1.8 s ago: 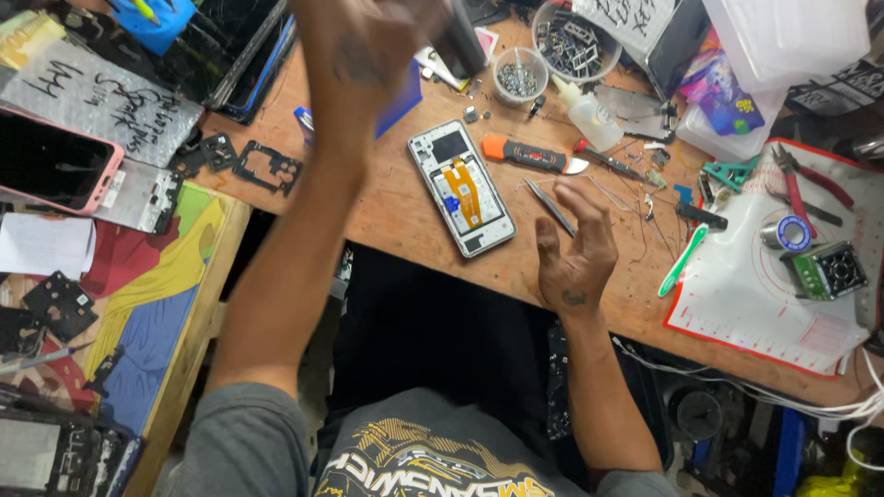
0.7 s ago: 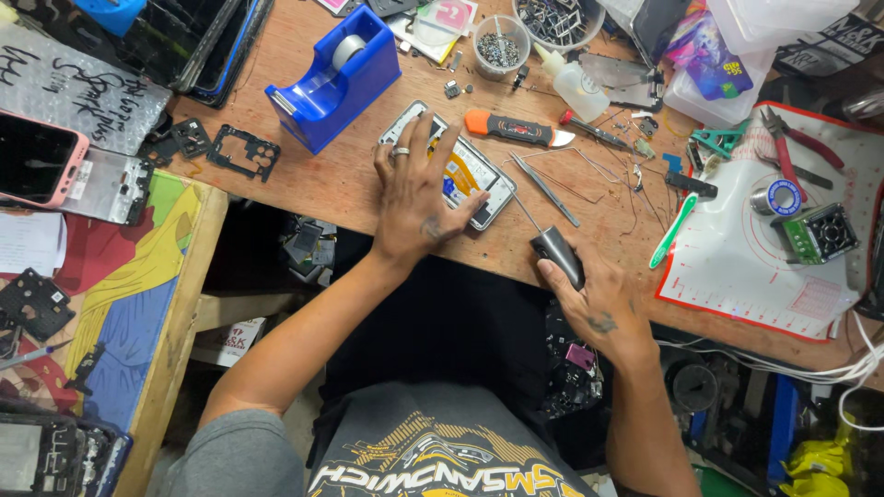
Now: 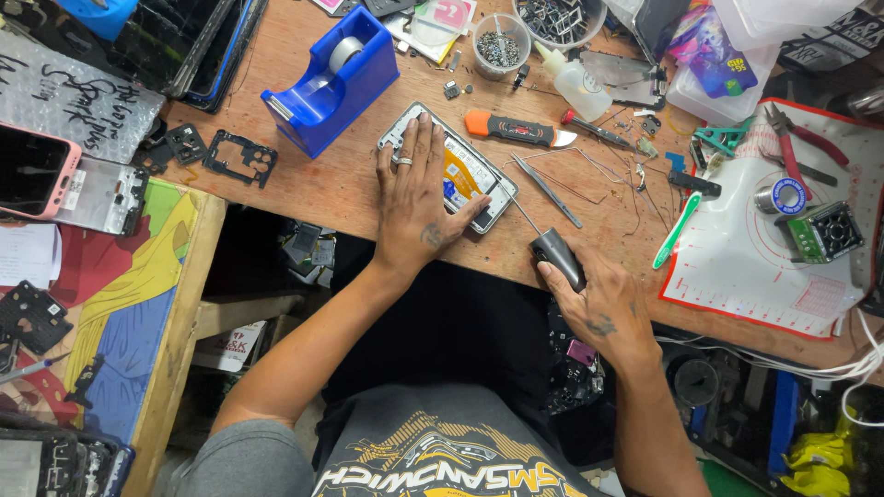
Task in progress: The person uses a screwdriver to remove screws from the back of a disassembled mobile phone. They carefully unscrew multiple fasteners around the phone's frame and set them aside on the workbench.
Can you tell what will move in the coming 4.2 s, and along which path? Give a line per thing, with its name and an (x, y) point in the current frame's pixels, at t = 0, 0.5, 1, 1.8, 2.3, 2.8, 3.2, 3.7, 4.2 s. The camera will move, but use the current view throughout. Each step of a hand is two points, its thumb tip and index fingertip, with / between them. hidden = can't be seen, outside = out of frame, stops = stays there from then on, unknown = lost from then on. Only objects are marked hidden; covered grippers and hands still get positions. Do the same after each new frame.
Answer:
opened phone with orange flex cable: (447, 167) (448, 152) (442, 142) (421, 143) (413, 149) stops
dark gray electric screwdriver: (555, 254) (557, 230) (544, 216) (520, 211) (513, 221) (513, 232) (503, 221) stops
left hand: (489, 199)/(432, 125) (490, 183)/(434, 110) (484, 171)/(426, 96) (462, 174)/(403, 101) (454, 180)/(394, 108) stops
right hand: (544, 267)/(561, 240) (543, 243)/(560, 216) (531, 227)/(551, 203) (506, 222)/(527, 188) (497, 234)/(520, 203) (499, 243)/(521, 217) (488, 233)/(511, 205) (491, 230)/(513, 200) (492, 227)/(516, 194)

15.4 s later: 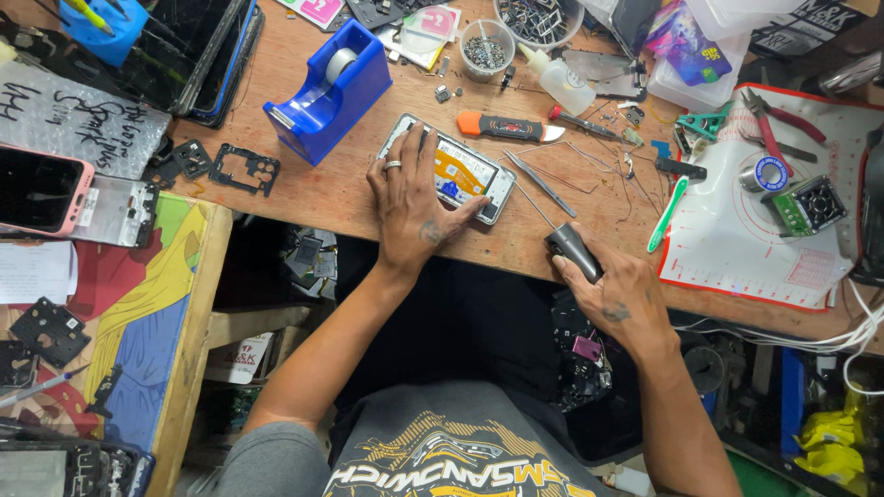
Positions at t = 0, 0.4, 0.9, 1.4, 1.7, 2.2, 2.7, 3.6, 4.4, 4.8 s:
dark gray electric screwdriver: (572, 248) (574, 248) (591, 262) (570, 251) (573, 249) (575, 251) (577, 253) (577, 236) (587, 266) (597, 273)
left hand: (493, 205)/(430, 135) (492, 205)/(429, 133) (486, 208)/(427, 139) (486, 207)/(428, 136) (488, 209)/(427, 136) (487, 208)/(427, 136) (489, 209)/(428, 135) (483, 212)/(422, 140) (471, 221)/(481, 207) (476, 221)/(480, 211)
right hand: (559, 262)/(576, 222) (562, 263)/(578, 225) (576, 275)/(595, 240) (555, 265)/(571, 227) (557, 263)/(576, 226) (561, 264)/(579, 228) (562, 266)/(580, 228) (565, 255)/(575, 213) (580, 291)/(580, 243) (591, 301)/(591, 247)

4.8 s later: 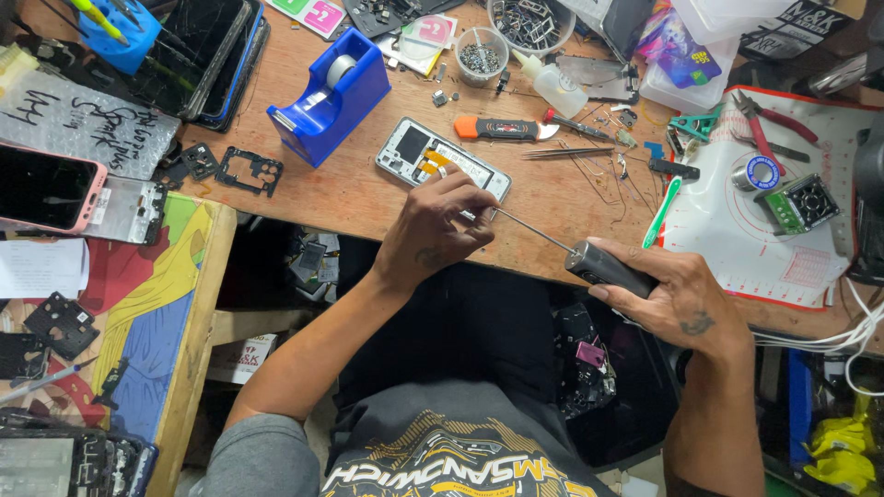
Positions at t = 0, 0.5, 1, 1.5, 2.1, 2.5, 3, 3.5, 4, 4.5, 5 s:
opened phone with orange flex cable: (442, 164) (442, 164) (442, 164) (442, 164) (424, 189) (421, 191) (423, 193) (425, 191) (427, 191) (440, 200) (458, 211)
dark gray electric screwdriver: (604, 268) (614, 267) (654, 246) (555, 229) (556, 233) (544, 237) (546, 229) (552, 228) (556, 231) (551, 235) (550, 237)
left hand: (485, 216)/(489, 207) (490, 216)/(492, 199) (429, 147)/(430, 140) (428, 211)/(404, 230) (488, 231)/(449, 155) (478, 230)/(451, 157) (483, 230)/(452, 159) (482, 230)/(455, 157) (486, 231)/(456, 157) (496, 222)/(461, 164) (511, 223)/(464, 177)
right hand: (599, 295)/(598, 242) (606, 292)/(609, 239) (642, 275)/(648, 226) (541, 243)/(559, 205) (547, 240)/(562, 212) (530, 250)/(544, 203) (531, 243)/(547, 196) (536, 242)/(553, 195) (539, 243)/(557, 195) (534, 247)/(557, 199) (534, 249)/(558, 204)

